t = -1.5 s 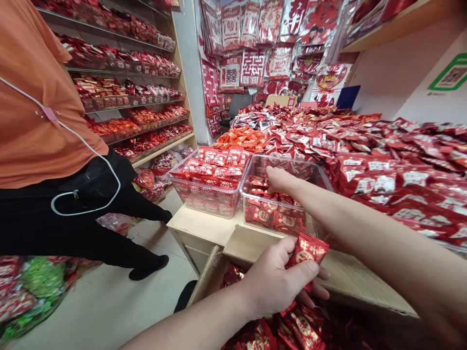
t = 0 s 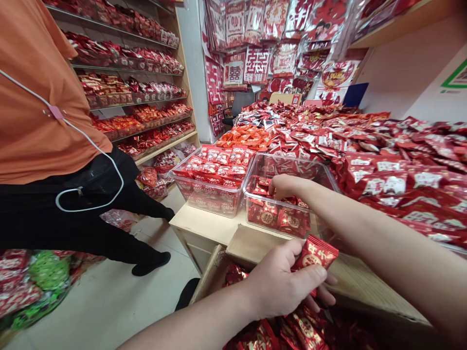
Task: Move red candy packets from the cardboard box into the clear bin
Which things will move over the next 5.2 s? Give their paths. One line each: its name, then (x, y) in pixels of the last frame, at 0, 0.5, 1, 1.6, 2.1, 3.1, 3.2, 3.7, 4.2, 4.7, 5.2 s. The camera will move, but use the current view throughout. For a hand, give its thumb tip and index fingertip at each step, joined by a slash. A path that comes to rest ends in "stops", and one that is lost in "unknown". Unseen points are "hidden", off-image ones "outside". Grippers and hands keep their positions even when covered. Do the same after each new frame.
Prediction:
red candy packets with gold print: (314, 260) (316, 260) (316, 261) (317, 262) (317, 264) (318, 264) (316, 263) (318, 263) (317, 262) (292, 238) (297, 251)
left hand: (331, 270)/(328, 265) (331, 271)/(328, 266) (330, 272)/(330, 268) (330, 276)/(329, 269) (331, 279)/(332, 272) (335, 279)/(332, 273) (336, 279)/(332, 273) (339, 277)/(332, 272) (336, 278)/(332, 272) (290, 226)/(303, 223) (298, 235)/(306, 241)
right hand: (279, 201)/(271, 197) (279, 189)/(278, 181) (264, 192)/(268, 184) (268, 169)/(268, 169) (267, 181)/(268, 182) (259, 198)/(258, 195) (260, 195)/(259, 191) (285, 195)/(291, 186) (290, 185)/(289, 180) (292, 173)/(291, 174) (285, 184)/(284, 186)

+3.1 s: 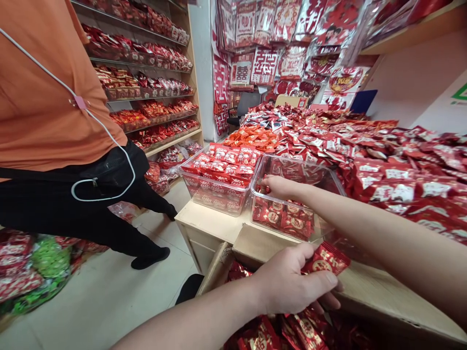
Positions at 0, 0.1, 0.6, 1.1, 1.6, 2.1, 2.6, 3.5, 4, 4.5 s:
red candy packets with gold print: (325, 263) (323, 263) (325, 263) (324, 262) (300, 238) (304, 250) (312, 258) (315, 262) (317, 262) (319, 256)
left hand: (342, 278)/(339, 273) (343, 278)/(339, 273) (346, 277)/(339, 272) (343, 278)/(338, 272) (299, 225)/(311, 224) (306, 235)/(313, 241) (320, 245)/(325, 248) (329, 254)/(329, 251) (328, 251)/(328, 252) (351, 270)/(336, 254)
right hand: (264, 198)/(263, 195) (265, 195)/(264, 191) (290, 197)/(295, 188) (295, 187)/(294, 182) (301, 174)/(300, 176) (292, 185)/(290, 187) (277, 190)/(279, 189) (280, 189)/(279, 185) (291, 192)/(287, 194) (362, 216)/(361, 223)

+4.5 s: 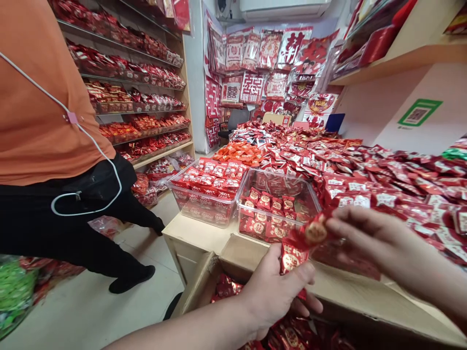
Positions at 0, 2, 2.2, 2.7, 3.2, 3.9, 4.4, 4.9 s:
red candy packets with gold print: (293, 262) hidden (307, 262) stops
right hand: (323, 224)/(326, 231) (252, 212)/(249, 196) (252, 208)/(250, 191) (250, 209)/(249, 197) (256, 190)/(255, 189) (263, 203)/(268, 203) (264, 197)/(268, 198) (272, 190)/(272, 190)

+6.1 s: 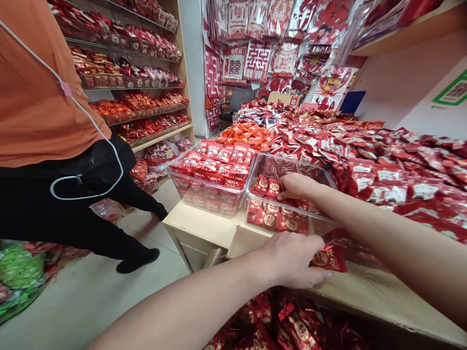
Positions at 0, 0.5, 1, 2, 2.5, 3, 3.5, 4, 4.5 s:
right hand: (279, 198)/(284, 190) (288, 191)/(288, 187) (257, 207)/(254, 198) (264, 190)/(263, 183) (257, 191)/(258, 182) (264, 189)/(266, 182) (276, 185)/(272, 182) (263, 191)/(256, 187) (261, 202)/(253, 199)

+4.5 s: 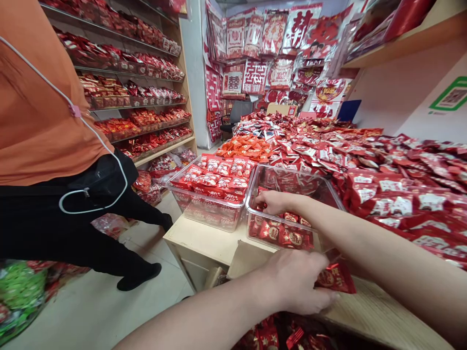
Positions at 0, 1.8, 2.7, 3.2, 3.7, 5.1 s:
red candy packets with gold print: (335, 277) (353, 300) (349, 295) (348, 293) stops
left hand: (342, 300)/(323, 278) (354, 319)/(338, 293) (353, 316)/(335, 287) (354, 314)/(335, 286) stops
right hand: (264, 214)/(255, 211) (274, 230)/(275, 227) (264, 225)/(269, 223) (263, 228)/(271, 224) (270, 228)/(276, 224) (262, 223)/(262, 220)

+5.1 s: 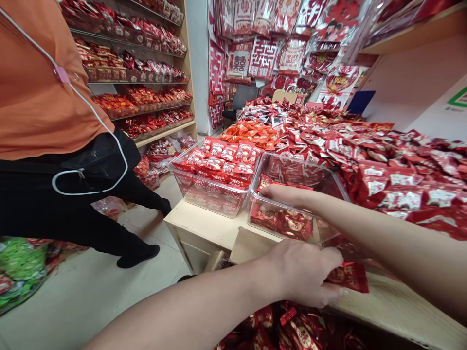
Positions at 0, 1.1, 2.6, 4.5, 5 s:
red candy packets with gold print: (347, 275) (342, 249) (327, 224) (283, 195) hidden
left hand: (350, 295)/(331, 270) (363, 280)/(341, 255) (331, 222)/(340, 217) (347, 289)/(345, 287) (347, 289)/(343, 286)
right hand: (263, 210)/(263, 207) (362, 249)/(352, 232) (344, 216)/(334, 207) (270, 190)/(273, 190) (277, 185)/(276, 186)

